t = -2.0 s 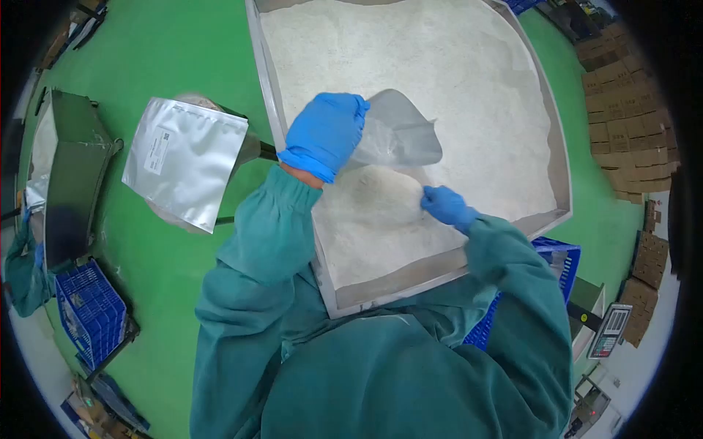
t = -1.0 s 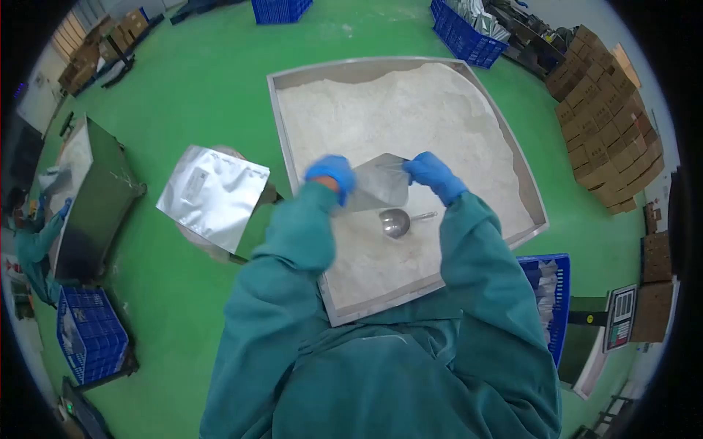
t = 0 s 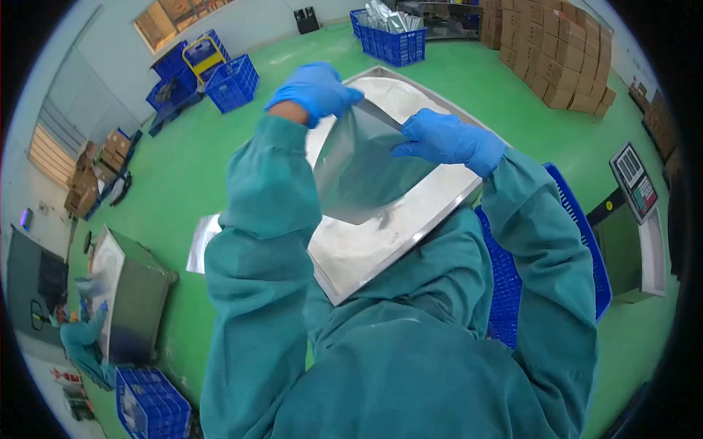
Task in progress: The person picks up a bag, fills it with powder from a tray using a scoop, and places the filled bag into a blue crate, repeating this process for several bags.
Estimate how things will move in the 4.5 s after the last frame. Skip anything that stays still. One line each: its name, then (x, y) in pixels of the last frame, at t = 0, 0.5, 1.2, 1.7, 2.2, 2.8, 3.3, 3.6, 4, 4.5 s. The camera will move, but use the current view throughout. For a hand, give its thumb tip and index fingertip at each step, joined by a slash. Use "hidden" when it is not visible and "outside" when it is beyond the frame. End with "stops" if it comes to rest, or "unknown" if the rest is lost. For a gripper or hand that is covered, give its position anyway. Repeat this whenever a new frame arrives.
metal scoop: (382, 217) (382, 217) (382, 217) (382, 217) (382, 217) (382, 217) (382, 217) (382, 217) (373, 213) (393, 159)
silver foil bag: (365, 162) (613, 237) (567, 274) (566, 283) (558, 284) (562, 271) (556, 273) (556, 273) hidden hidden
silver foil bag: (203, 244) (203, 244) (203, 244) (203, 244) (203, 244) (203, 244) (203, 244) (203, 244) (203, 244) (221, 234)
left hand: (349, 94)/(328, 102) (445, 146)/(430, 120) (447, 146)/(436, 146) (538, 176)/(527, 168) (536, 179)/(526, 171) (527, 148)/(517, 139) (484, 161)/(468, 119) (266, 230)/(243, 219) (245, 247)/(236, 247) (235, 241)/(234, 242)
right hand: (407, 156)/(415, 140) (620, 218)/(625, 228) (579, 265)/(582, 271) (571, 302)/(561, 297) (553, 281)/(542, 278) (583, 278)/(571, 272) (484, 151)/(455, 145) (425, 131)/(413, 136) (373, 198)/(381, 194) (396, 156)/(393, 150)

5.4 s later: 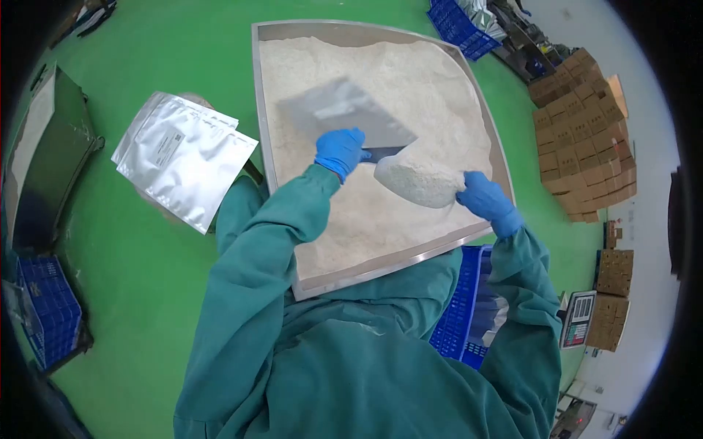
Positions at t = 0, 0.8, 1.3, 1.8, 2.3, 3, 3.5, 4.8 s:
metal scoop: (421, 181) (352, 210) (392, 142) (359, 199) (415, 164) (361, 188) stops
silver foil bag: (347, 119) (355, 138) (364, 165) (358, 134) (354, 131) (360, 147) (437, 239) (515, 378)
left hand: (366, 146)/(358, 135) (341, 109)/(331, 114) (361, 113)/(353, 116) (339, 116)/(333, 121) (342, 112)/(335, 118) (333, 145)/(320, 140) (398, 245)/(369, 253) (501, 206)/(493, 202)
right hand: (454, 188)/(455, 180) (365, 209)/(367, 210) (426, 132)/(431, 134) (369, 198)/(369, 193) (446, 154)/(442, 151) (386, 135)/(395, 149) (479, 236)/(480, 251) (527, 375)/(522, 379)

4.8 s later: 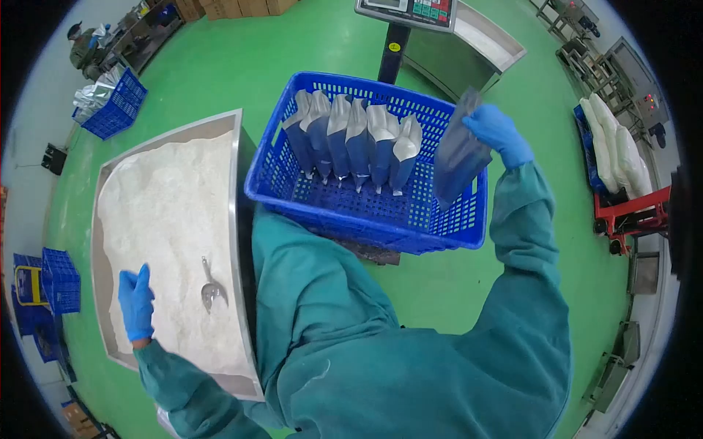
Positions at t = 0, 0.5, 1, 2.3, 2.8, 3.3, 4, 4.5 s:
metal scoop: (211, 291) (211, 291) (211, 291) (211, 291) (211, 291) (213, 300) (169, 304) (224, 321)
silver foil bag: (460, 154) (419, 159) (437, 159) (424, 162) (424, 162) hidden hidden hidden
left hand: (145, 268)/(140, 286) (171, 250)/(166, 263) (277, 128)/(256, 127) (233, 270)/(181, 232) (211, 414)/(200, 419) (220, 429)/(206, 431) (206, 433)/(195, 432) (188, 434)/(191, 434)
right hand: (468, 120)/(476, 126) (423, 137)/(430, 144) (426, 174)/(432, 157) (249, 239)/(199, 217) (175, 298)/(183, 293) (190, 301)/(188, 291) (166, 308)/(162, 305) (203, 314)/(202, 308)

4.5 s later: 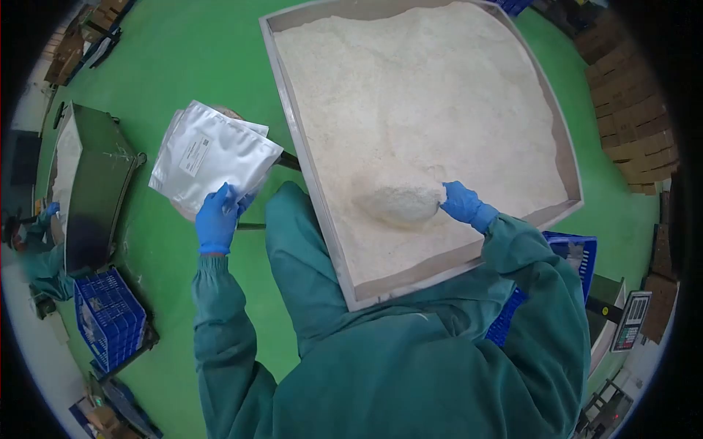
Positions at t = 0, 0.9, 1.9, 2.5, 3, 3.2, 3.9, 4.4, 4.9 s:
metal scoop: (404, 204) (457, 175) (464, 164) (449, 176) (464, 177) (442, 131) (427, 174) stops
silver foil bag: (214, 159) (364, 163) (407, 129) (411, 136) (404, 122) (399, 142) (418, 144) (498, 268) (465, 165)
left hand: (230, 195)/(228, 195) (422, 161)/(412, 158) (381, 111)/(376, 117) (381, 119)/(378, 122) (375, 107)/(371, 113) (384, 122)/(379, 126) (366, 159)/(347, 158) (516, 296)/(482, 302) (316, 85)/(324, 65)
right hand: (436, 200)/(435, 192) (493, 192)/(497, 181) (506, 165)/(509, 168) (458, 166)/(460, 164) (504, 168)/(499, 157) (480, 132)/(475, 119) (499, 139)/(502, 160) (581, 295)/(575, 299) (527, 176)/(526, 157)

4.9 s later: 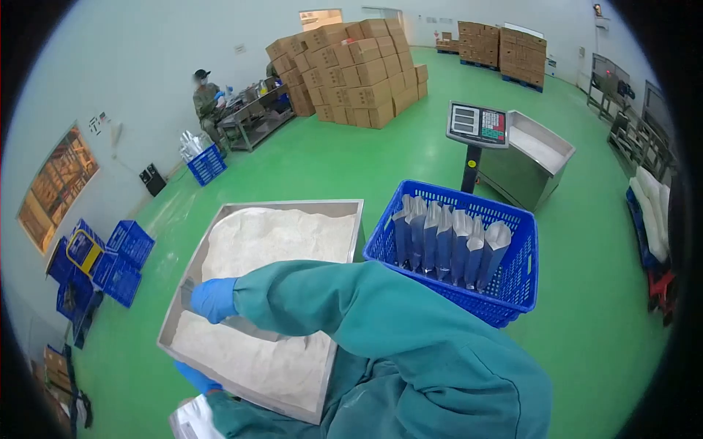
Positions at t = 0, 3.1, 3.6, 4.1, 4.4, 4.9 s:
silver foil bag: (244, 323) hidden hidden (509, 244) hidden hidden

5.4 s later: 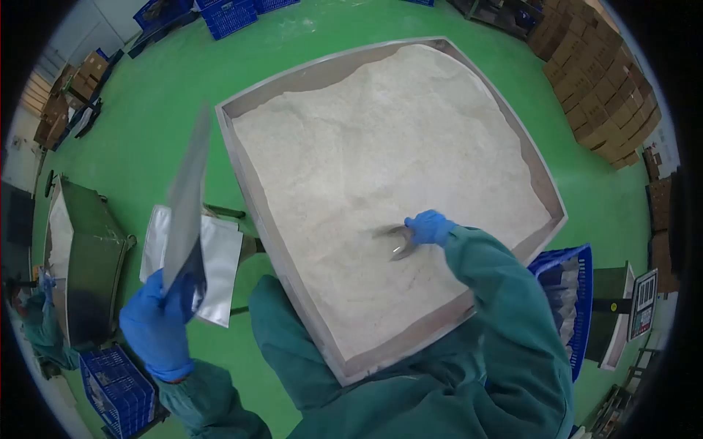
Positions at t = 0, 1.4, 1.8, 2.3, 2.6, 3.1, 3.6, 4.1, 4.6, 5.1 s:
metal scoop: (399, 240) (432, 239) (445, 201) (396, 266) (429, 217) (444, 216) (434, 251) (449, 196) (400, 255) (400, 255)
silver foil bag: (189, 219) (322, 215) (369, 235) (361, 218) (357, 214) (368, 223) (362, 217) (364, 231) (370, 249) (471, 379)
left hand: (172, 287)/(163, 267) (366, 232)/(357, 224) (351, 216)/(348, 218) (338, 202)/(331, 204) (344, 209)/(339, 213) (344, 211)/(340, 213) (338, 199)/(333, 204) (339, 211)/(335, 216) (317, 253)/(313, 245) (434, 411)/(412, 409)
right hand: (411, 230)/(414, 219) (460, 256)/(460, 239) (471, 213)/(476, 209) (413, 263)/(416, 261) (458, 224)/(463, 221) (455, 218)/(460, 214) (456, 250)/(462, 250) (457, 212)/(467, 205) (435, 217)/(444, 237) (527, 338)/(525, 345)

